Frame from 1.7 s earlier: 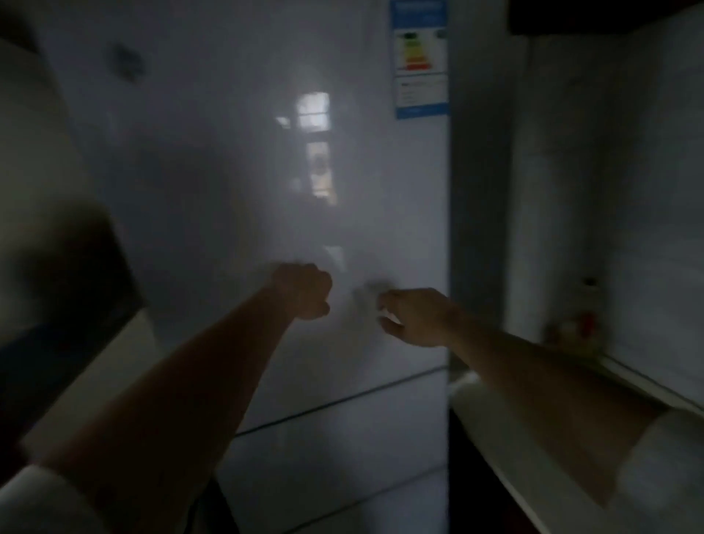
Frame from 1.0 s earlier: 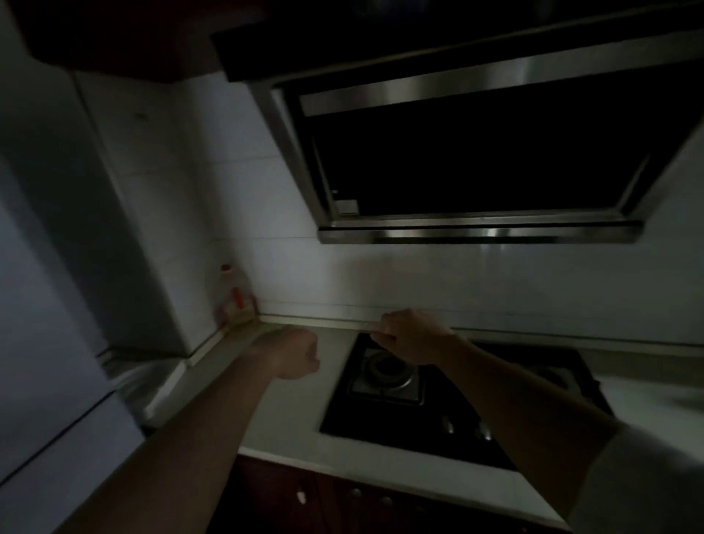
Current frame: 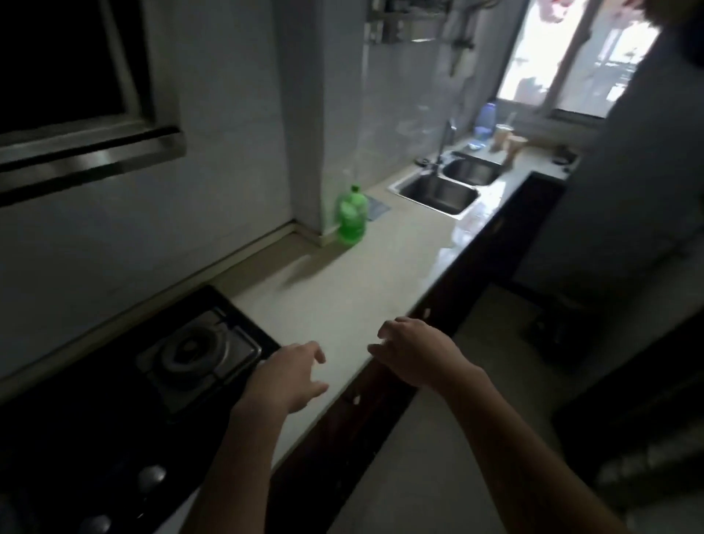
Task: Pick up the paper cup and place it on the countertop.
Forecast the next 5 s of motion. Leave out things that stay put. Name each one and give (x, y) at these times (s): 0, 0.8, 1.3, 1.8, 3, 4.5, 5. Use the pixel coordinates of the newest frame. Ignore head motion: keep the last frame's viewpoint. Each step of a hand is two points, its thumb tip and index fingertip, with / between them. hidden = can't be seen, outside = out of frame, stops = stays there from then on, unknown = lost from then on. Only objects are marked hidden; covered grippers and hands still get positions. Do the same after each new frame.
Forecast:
left hand: (329, 383)/(326, 360) (486, 295)/(474, 295) (494, 240)/(487, 240) (529, 209)/(526, 209) (535, 154)/(529, 155) (509, 139)/(503, 141) (505, 135)/(500, 137)
right hand: (367, 343)/(378, 335) (525, 279)/(527, 286) (527, 238)/(532, 242) (555, 203)/(559, 212) (563, 148)/(564, 150) (516, 144)/(522, 142) (510, 138)/(513, 136)

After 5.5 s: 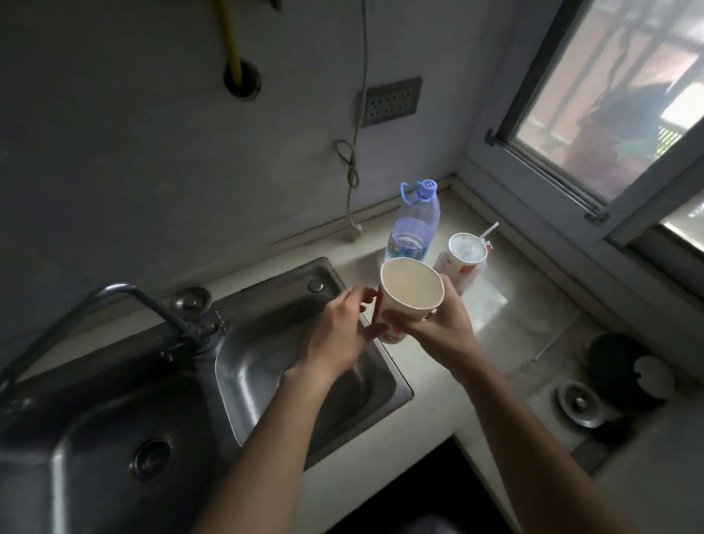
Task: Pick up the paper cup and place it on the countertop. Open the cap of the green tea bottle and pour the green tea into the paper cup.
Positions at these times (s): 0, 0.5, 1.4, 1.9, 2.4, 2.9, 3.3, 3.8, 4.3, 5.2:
white paper cup with orange print: (407, 295) (199, 400) hidden hidden hidden outside outside outside outside outside
left hand: (387, 327)/(375, 299) (173, 462)/(156, 431) unknown
right hand: (387, 322)/(410, 279) (182, 461)/(193, 380) unknown

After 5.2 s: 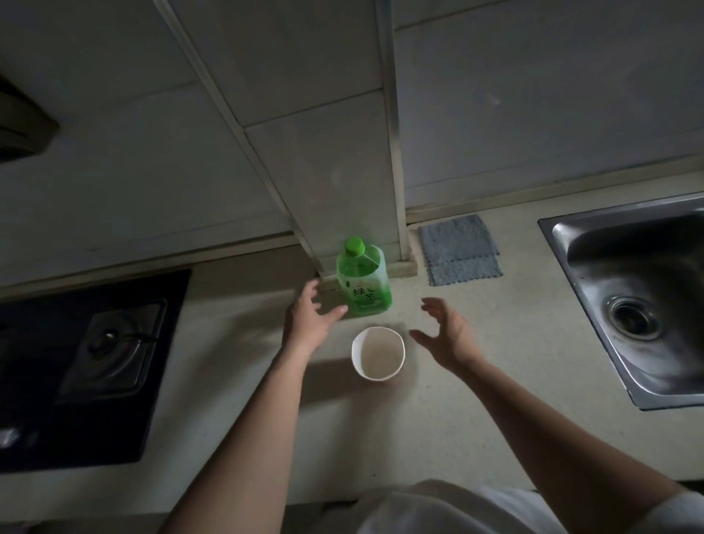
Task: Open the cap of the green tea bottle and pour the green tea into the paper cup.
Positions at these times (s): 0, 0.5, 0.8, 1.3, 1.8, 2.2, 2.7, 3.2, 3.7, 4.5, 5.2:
green tea bottle: (363, 280) (362, 279) (360, 279) (280, 266) (291, 330) (317, 333) (331, 343) (336, 321) (322, 327) stops
green bottle cap: (354, 246) (355, 246) (351, 248) (265, 212) (303, 298) (355, 298) (378, 307) (380, 296) (359, 300) (356, 302) (361, 310)
left hand: (345, 308)/(316, 282) (367, 299)/(348, 259) (370, 301)/(350, 265) (307, 278)/(262, 247) (324, 354)/(274, 316) (343, 358)/(290, 312) (357, 380)/(323, 319) (356, 356)/(322, 297) (342, 362)/(309, 305) (336, 366)/(309, 306) (334, 367)/(309, 304)
right hand: (409, 335)/(424, 304) (393, 293)/(388, 273) (390, 292)/(379, 272) (325, 262)/(306, 254) (304, 275)/(327, 287) (331, 275)/(378, 299) (342, 293)/(397, 306) (355, 273)/(395, 290) (344, 297)/(352, 268) (350, 316)/(342, 276) (352, 305)/(338, 285)

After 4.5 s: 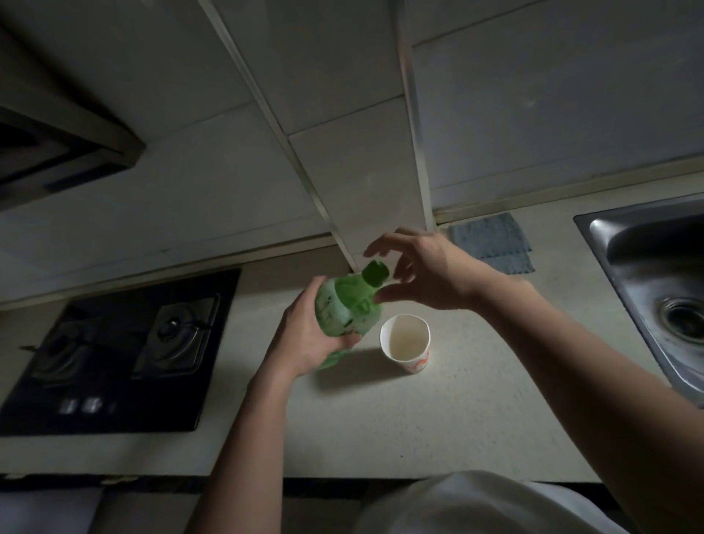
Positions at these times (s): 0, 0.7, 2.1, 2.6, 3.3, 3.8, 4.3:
green tea bottle: (347, 308) (349, 310) (342, 324) (319, 330) (324, 329) (316, 328) (309, 327)
green bottle cap: (376, 272) (381, 282) (409, 268) (416, 271) (410, 282) stops
left hand: (363, 340)/(340, 286) (362, 342)/(340, 286) (348, 356)/(331, 300) (331, 357)/(321, 302) (330, 354)/(330, 300) (324, 353)/(323, 300) (315, 350)/(317, 298)
right hand: (373, 290)/(368, 257) (376, 283)/(365, 266) (405, 275)/(392, 258) (413, 277)/(405, 260) (403, 287)/(394, 271) stops

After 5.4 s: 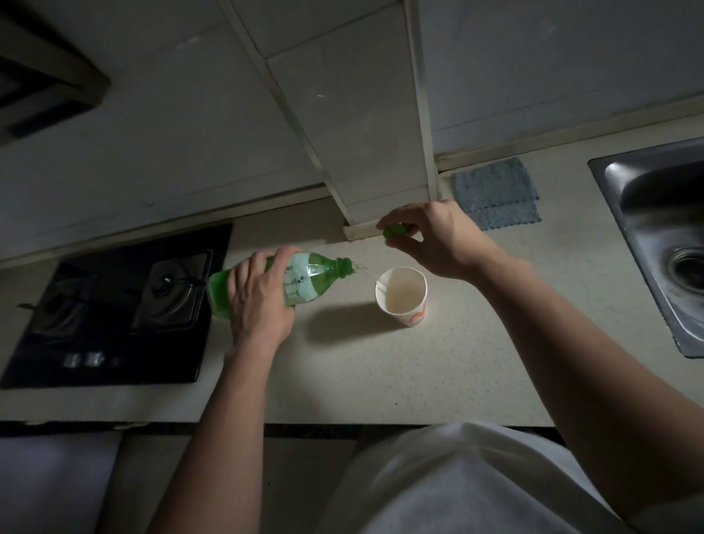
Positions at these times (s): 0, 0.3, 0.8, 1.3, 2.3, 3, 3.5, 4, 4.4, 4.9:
green tea bottle: (284, 282) (283, 281) (281, 282) (285, 280) (281, 280) (287, 275) (289, 274) (295, 276) stops
green bottle cap: (394, 231) (396, 231) (393, 232) (397, 231) (400, 234) (406, 236) (409, 235) (416, 234) (417, 238) (422, 238)
left hand: (288, 306)/(293, 253) (290, 305)/(292, 251) (285, 307)/(290, 252) (287, 305)/(297, 251) (286, 306)/(293, 251) (291, 298)/(301, 242) (293, 297)/(302, 242) (298, 301)/(308, 245) (299, 303)/(313, 246) (300, 305)/(317, 247)
right hand: (388, 237)/(377, 220) (391, 238)/(380, 220) (387, 238)/(376, 221) (391, 237)/(381, 220) (392, 240)/(383, 223) (399, 244)/(390, 225) (402, 243)/(393, 224) (408, 241)/(399, 222) (409, 245)/(401, 227) (415, 245)/(407, 227)

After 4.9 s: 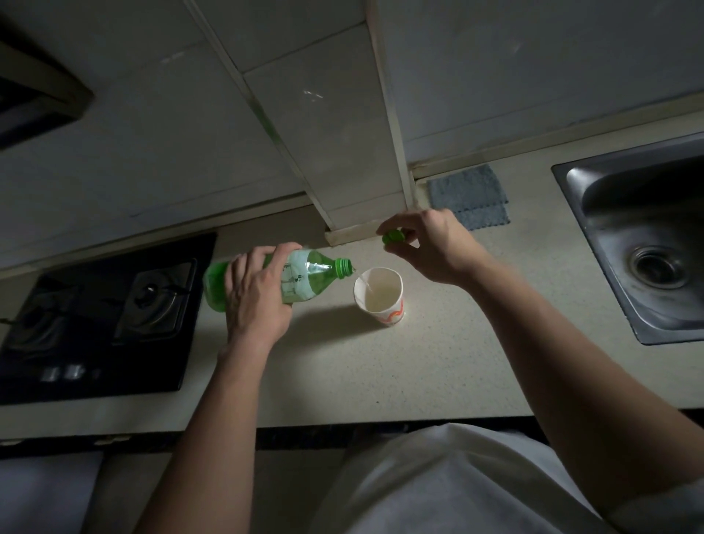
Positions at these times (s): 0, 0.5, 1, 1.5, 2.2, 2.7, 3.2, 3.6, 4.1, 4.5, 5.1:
green tea bottle: (279, 277) (286, 275) (296, 267) (300, 266) (298, 269) (296, 267) (293, 267) (285, 265) (279, 262) (271, 260) (269, 255)
green bottle cap: (393, 237) (407, 230) (424, 250) (429, 272) (431, 295) (435, 300) (438, 300) (440, 302) (436, 302) (433, 302) (430, 302)
left hand: (280, 305)/(295, 248) (281, 303)/(302, 248) (287, 292)/(312, 242) (290, 289)/(317, 243) (288, 293)/(317, 246) (287, 289)/(316, 244) (285, 292)/(313, 244) (277, 288)/(304, 242) (273, 283)/(299, 237) (266, 283)/(292, 235) (263, 279)/(290, 230)
right hand: (386, 243)/(379, 227) (400, 238)/(397, 220) (415, 255)/(416, 241) (420, 275)/(422, 261) (422, 297)/(424, 286) (426, 301)/(429, 291) (429, 302)/(431, 290) (431, 303)/(433, 291) (426, 303)/(429, 292) (423, 304)/(426, 292) (421, 304)/(424, 293)

